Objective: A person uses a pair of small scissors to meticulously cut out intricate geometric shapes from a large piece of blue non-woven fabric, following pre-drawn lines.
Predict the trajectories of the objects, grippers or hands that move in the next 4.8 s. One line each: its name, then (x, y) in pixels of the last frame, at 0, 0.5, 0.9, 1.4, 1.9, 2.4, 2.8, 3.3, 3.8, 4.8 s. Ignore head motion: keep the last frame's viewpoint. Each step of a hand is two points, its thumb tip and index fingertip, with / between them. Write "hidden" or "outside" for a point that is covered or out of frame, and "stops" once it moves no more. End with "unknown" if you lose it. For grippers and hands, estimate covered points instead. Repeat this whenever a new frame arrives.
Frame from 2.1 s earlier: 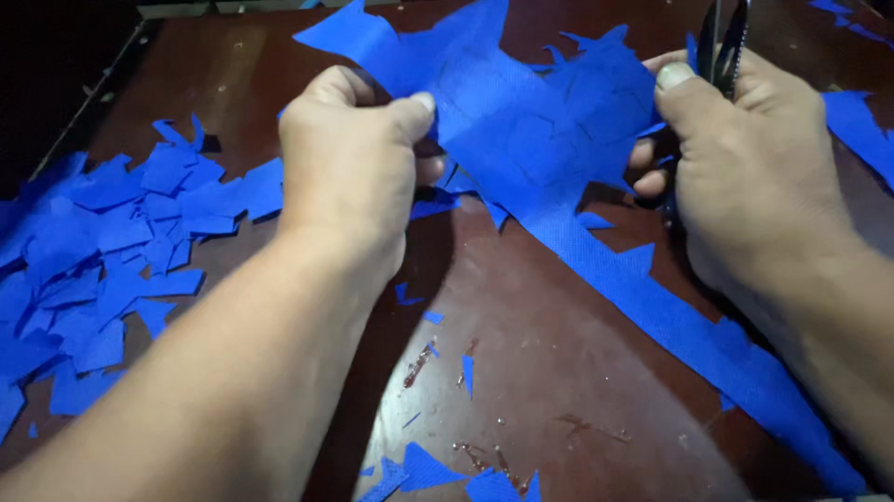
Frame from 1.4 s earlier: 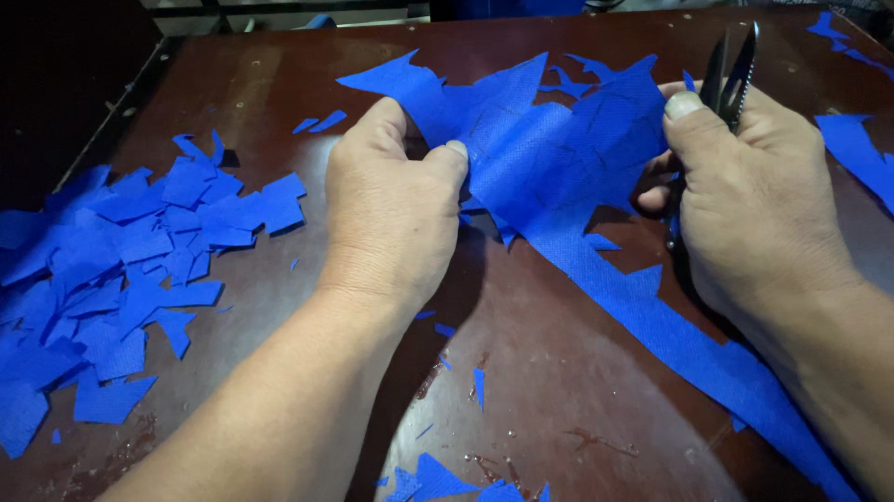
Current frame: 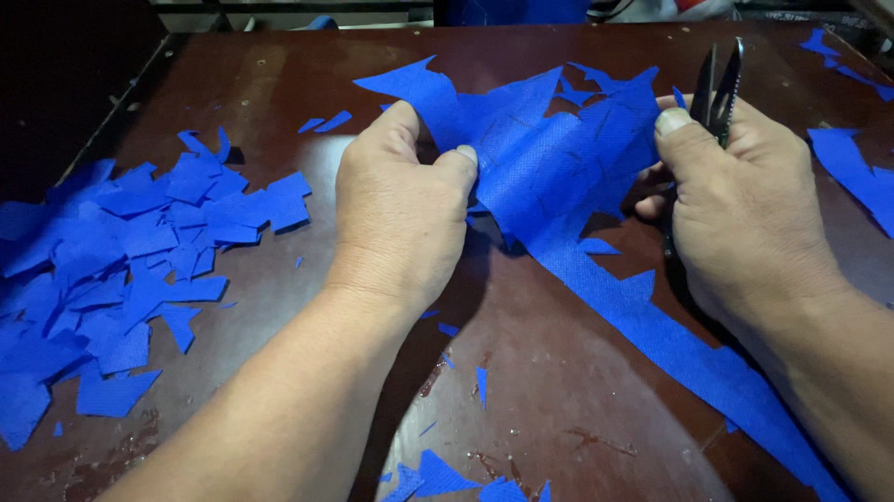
small black scissors: (708, 128) (775, 111) (745, 104) (649, 139) (669, 122) (629, 229) (626, 228) (610, 234) (598, 235) (621, 225)
large blue fabric piece with drawn lines: (548, 165) (551, 152) (510, 159) (501, 163) (521, 109) (491, 95) (480, 94) (492, 96) (497, 102) (541, 97)
left hand: (463, 158)/(458, 164) (452, 137)/(440, 136) (445, 146)/(396, 149) (437, 131)/(427, 96) (509, 131)/(498, 116) (482, 125)/(453, 113) (470, 136)/(446, 120) (485, 137)/(459, 115) (485, 138)/(464, 119) (525, 144)/(502, 128)
right hand: (666, 110)/(648, 129) (739, 91)/(727, 56) (713, 88)/(690, 87) (587, 159)/(595, 120) (596, 116)/(625, 129) (587, 155)/(554, 188) (598, 156)/(554, 202) (575, 161)/(536, 205) (570, 174)/(532, 212) (591, 118)/(581, 163)

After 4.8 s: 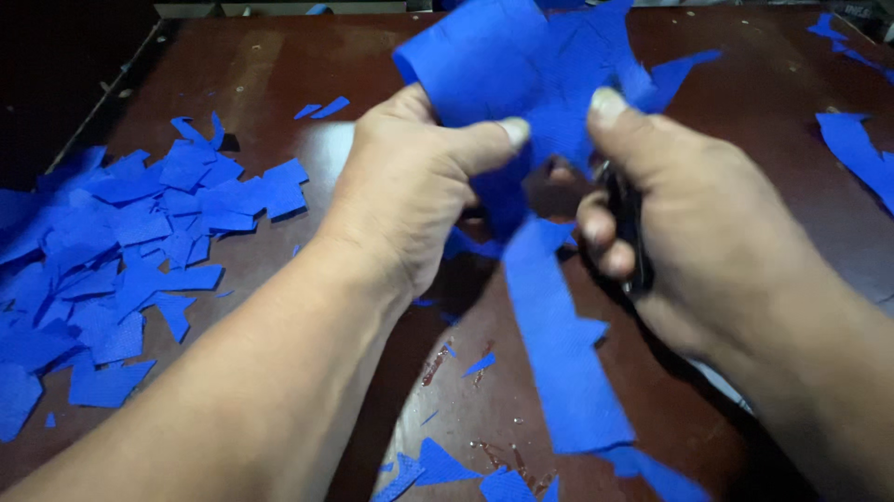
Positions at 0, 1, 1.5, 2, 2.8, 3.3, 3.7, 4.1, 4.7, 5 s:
small black scissors: (626, 209) (718, 95) (709, 89) (658, 127) (577, 186) (580, 194) (566, 202) (564, 202) (564, 205) (574, 200)
large blue fabric piece with drawn lines: (545, 77) (598, 121) (582, 126) (485, 113) (505, 89) (508, 91) (510, 97) (512, 98) (508, 104) (506, 108)
left hand: (527, 125)/(504, 109) (538, 60)/(510, 18) (517, 131)/(496, 135) (456, 112)/(378, 80) (500, 110)/(477, 110) (509, 119)/(478, 119) (499, 106)/(480, 120) (498, 104)/(464, 129) (499, 98)/(468, 108) (489, 109)/(472, 105)
right hand: (596, 98)/(586, 146) (642, 86)/(654, 78) (639, 77)/(669, 84) (695, 86)/(683, 74) (555, 107)/(538, 181) (564, 114)/(546, 191) (545, 127)/(540, 200) (539, 127)/(544, 198) (538, 133)/(551, 186) (556, 129)/(546, 207)

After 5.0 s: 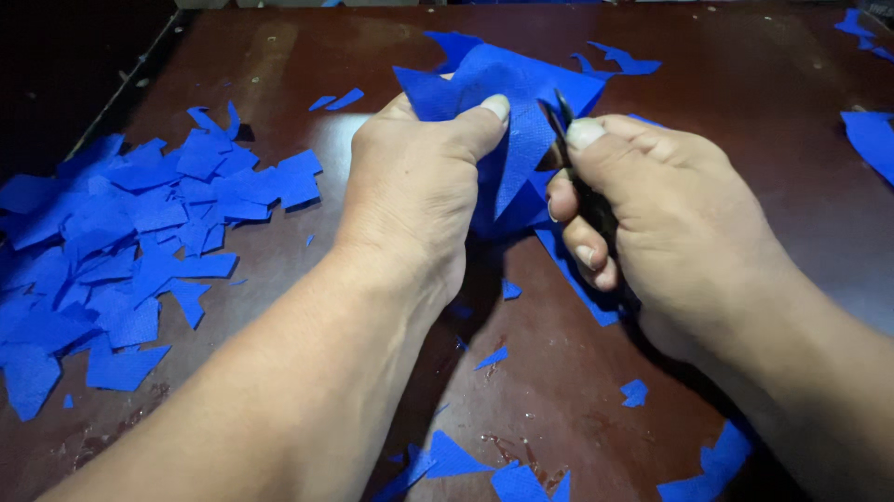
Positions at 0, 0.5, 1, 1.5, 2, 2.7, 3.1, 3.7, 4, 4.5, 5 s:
small black scissors: (590, 195) (582, 199) (583, 204) (586, 205) (586, 204) (590, 205) (591, 203) (612, 215) (722, 151) (612, 208) (599, 189)
large blue fabric piece with drawn lines: (522, 100) (525, 98) (528, 101) (531, 112) (537, 120) (548, 129) (546, 128) (526, 125) (523, 137) (507, 142) (496, 157)
left hand: (505, 101)/(488, 97) (525, 115)/(501, 111) (527, 116)/(500, 112) (532, 125)/(506, 105) (525, 103)/(499, 122) (537, 118)/(501, 131) (540, 118)/(510, 132) (520, 132)/(506, 120) (516, 131)/(511, 124) (501, 146)/(499, 140) (465, 170)/(484, 153)
right hand: (574, 122)/(562, 202) (561, 126)/(574, 187) (555, 130)/(558, 174) (564, 130)/(574, 180) (567, 127)/(575, 178) (566, 119)/(539, 156) (563, 119)/(526, 149) (593, 124)/(576, 219) (717, 66)/(648, 98) (575, 137)/(539, 186) (559, 122)/(519, 177)

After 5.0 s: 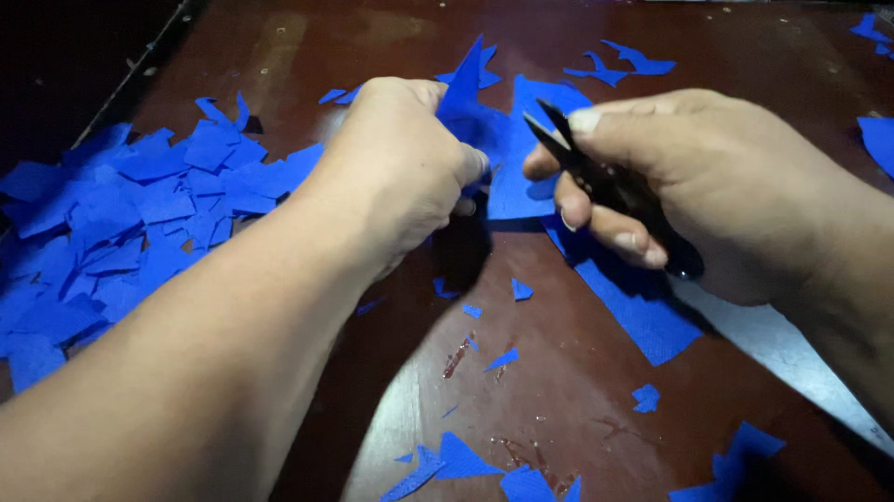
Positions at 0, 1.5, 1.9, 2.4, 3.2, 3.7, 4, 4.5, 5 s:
small black scissors: (615, 188) (622, 209) (638, 141) (634, 166) (718, 218) (648, 244) (690, 217) (702, 85) (687, 143)
large blue fabric piece with drawn lines: (510, 153) (495, 136) (469, 134) (537, 99) (587, 115) (566, 109) (576, 100) (617, 143) (593, 157)
left hand: (478, 166)/(498, 149) (468, 151)/(456, 124) (472, 97)/(461, 98) outside/(504, 59) (518, 59)/(475, 126) (547, 88)/(514, 124) (541, 78)/(514, 102) (592, 141)/(577, 107) (557, 108)/(536, 113)
right hand: (576, 120)/(533, 174) (584, 130)/(537, 202) (627, 47)/(578, 86) (557, 134)/(583, 123) (700, 136)/(702, 225) (622, 164)/(574, 220) (681, 116)/(608, 160) (627, 107)/(630, 76) (607, 172)/(597, 125)

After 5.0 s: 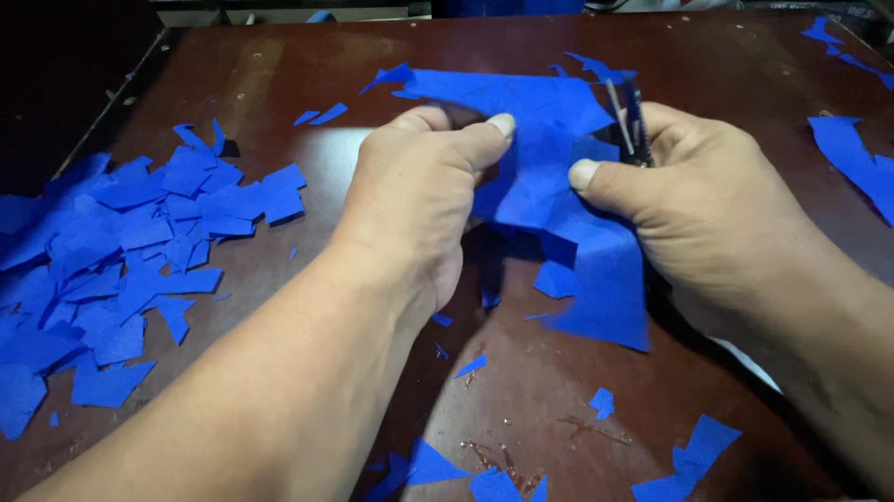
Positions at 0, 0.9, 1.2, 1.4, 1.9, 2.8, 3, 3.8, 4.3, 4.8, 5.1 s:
small black scissors: (637, 151) (625, 96) (620, 114) (639, 151) (620, 69) (588, 168) (592, 170) (613, 206) (583, 196) (593, 205) (592, 199)
large blue fabric piece with drawn lines: (552, 167) (534, 197) (545, 188) (521, 173) (503, 189) (524, 178) (533, 175) (504, 177) (491, 165) (495, 165) (484, 171)
left hand: (515, 123)/(496, 128) (492, 195)/(505, 148) (520, 179)/(505, 168) (497, 153)/(477, 146) (460, 203)/(495, 175) (444, 180)/(441, 166) (483, 167)/(445, 117) (432, 178)/(471, 160) (448, 165)/(459, 152) (463, 171)/(462, 145) (458, 178)/(462, 143)
right hand: (566, 181)/(554, 137) (565, 62)/(581, 100) (545, 119)/(564, 105) (569, 136)/(598, 123) (580, 87)/(532, 52) (594, 183)/(608, 213) (593, 180)/(597, 180) (538, 163)/(567, 229) (522, 144)/(519, 203) (530, 158)/(526, 213) (526, 152)/(528, 208)

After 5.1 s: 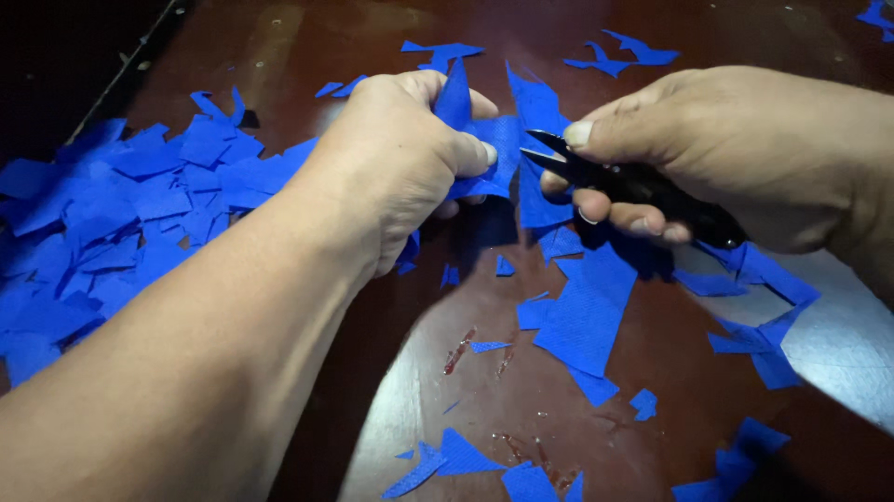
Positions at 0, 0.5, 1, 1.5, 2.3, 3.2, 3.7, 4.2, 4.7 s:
small black scissors: (633, 184) (624, 191) (610, 203) (589, 205) (586, 196) (627, 158) (649, 185) (625, 204) (623, 206)
large blue fabric piece with drawn lines: (517, 151) (509, 142) (514, 135) (509, 135) (523, 142) (532, 144) (521, 111) stops
left hand: (489, 157)/(494, 120) (482, 150)/(481, 108) (491, 143)/(484, 97) (505, 148)/(497, 121) (525, 178)/(520, 155) (551, 166)/(521, 148) (489, 112)/(475, 110) (488, 119)/(480, 122) (490, 123)/(482, 127)
right hand: (564, 131)/(563, 191) (557, 150)/(557, 214) (546, 136)/(547, 214) (540, 133)/(529, 188) (548, 135)/(550, 167) (558, 126)/(574, 96) (617, 106)/(573, 132) (574, 131)/(549, 179) (572, 141)/(556, 182)

